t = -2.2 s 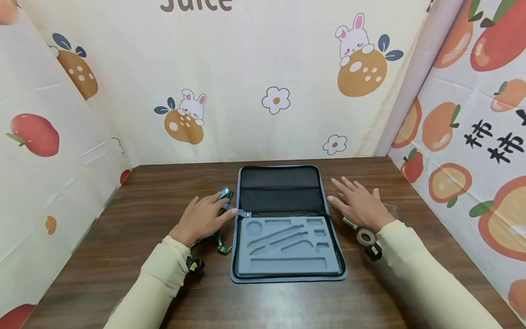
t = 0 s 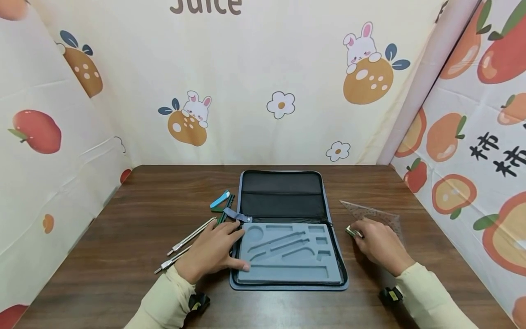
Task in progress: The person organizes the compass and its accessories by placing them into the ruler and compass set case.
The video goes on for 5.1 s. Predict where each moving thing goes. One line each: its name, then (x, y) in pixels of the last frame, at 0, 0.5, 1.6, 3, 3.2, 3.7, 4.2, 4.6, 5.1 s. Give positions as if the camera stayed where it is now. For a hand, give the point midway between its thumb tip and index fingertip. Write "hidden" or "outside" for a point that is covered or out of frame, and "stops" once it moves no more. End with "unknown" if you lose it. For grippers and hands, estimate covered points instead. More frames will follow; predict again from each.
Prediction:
small white eraser with green label: (352, 231) (344, 226) (322, 225) (315, 229) stops
right hand: (355, 235) (348, 230) (326, 227) (318, 232) (318, 232) (316, 235) (333, 228) (351, 232) (361, 248)

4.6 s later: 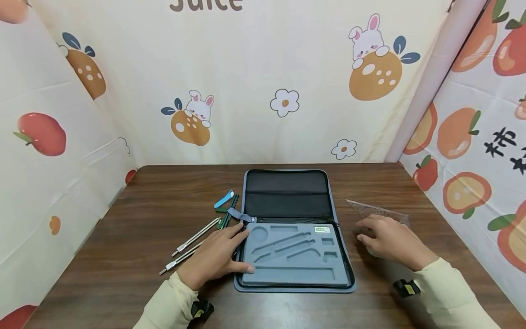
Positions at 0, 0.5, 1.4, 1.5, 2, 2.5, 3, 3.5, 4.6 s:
small roll of clear tape: hidden (376, 246) (364, 242) (361, 240) (335, 236) (317, 237) (305, 243) (294, 243) (261, 232)
right hand: (358, 233) (368, 250) (362, 243) (360, 241) (337, 242) (318, 246) (309, 252) (297, 256) (304, 249)

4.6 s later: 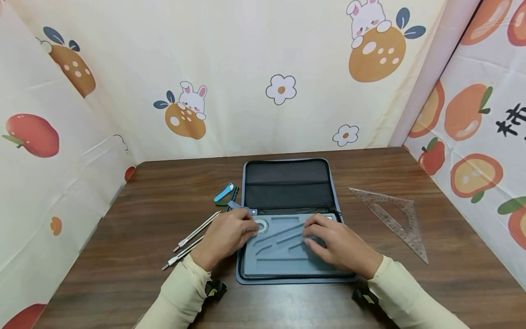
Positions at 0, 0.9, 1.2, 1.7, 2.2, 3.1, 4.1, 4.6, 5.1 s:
silver metal compass: (198, 230) (198, 230) (198, 230) (198, 230) (210, 218) (211, 200) (261, 214) (274, 218) (283, 223)
left hand: (258, 233) (257, 231) (236, 220) (206, 223) (198, 230) (209, 212) (258, 209) (274, 213) (268, 211)

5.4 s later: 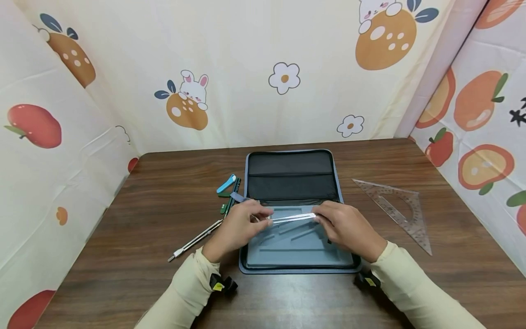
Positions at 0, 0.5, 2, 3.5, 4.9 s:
dark green pencil: (230, 203) (230, 203) (230, 203) (230, 203) (240, 207)
left hand: (272, 220) (272, 229) (273, 231) (211, 231) (212, 234)

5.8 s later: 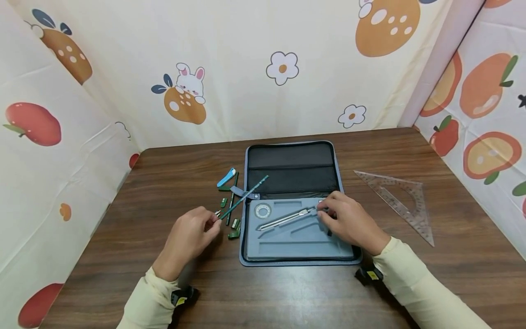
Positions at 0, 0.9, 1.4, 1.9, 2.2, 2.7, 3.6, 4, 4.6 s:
dark green pencil: (244, 196) (287, 214) (292, 224) (294, 231) (296, 238) (296, 243) stops
left hand: (215, 225) (252, 227) (259, 235) (264, 239) (265, 244) (266, 249) (251, 223) (229, 212) (216, 221)
right hand: (318, 213) (322, 209) (320, 226) (325, 234) (329, 240) (330, 249) (327, 249) stops

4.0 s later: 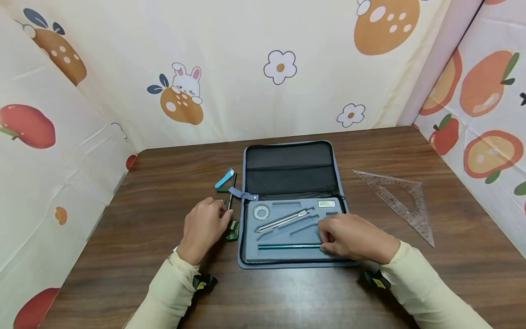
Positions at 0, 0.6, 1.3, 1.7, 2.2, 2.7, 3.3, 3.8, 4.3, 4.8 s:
dark green pencil: (232, 198) (229, 198) (247, 201) (278, 219) (284, 226) (286, 226) (292, 234) (298, 242) stops
left hand: (227, 214) (213, 223) (231, 214) (247, 233) (249, 236) (252, 233) (258, 239) (265, 250) (262, 254) (260, 255)
right hand: (326, 249) (325, 249) (317, 241) (307, 220) (310, 224) (314, 226) (328, 237) (337, 246) (336, 251) (337, 253)

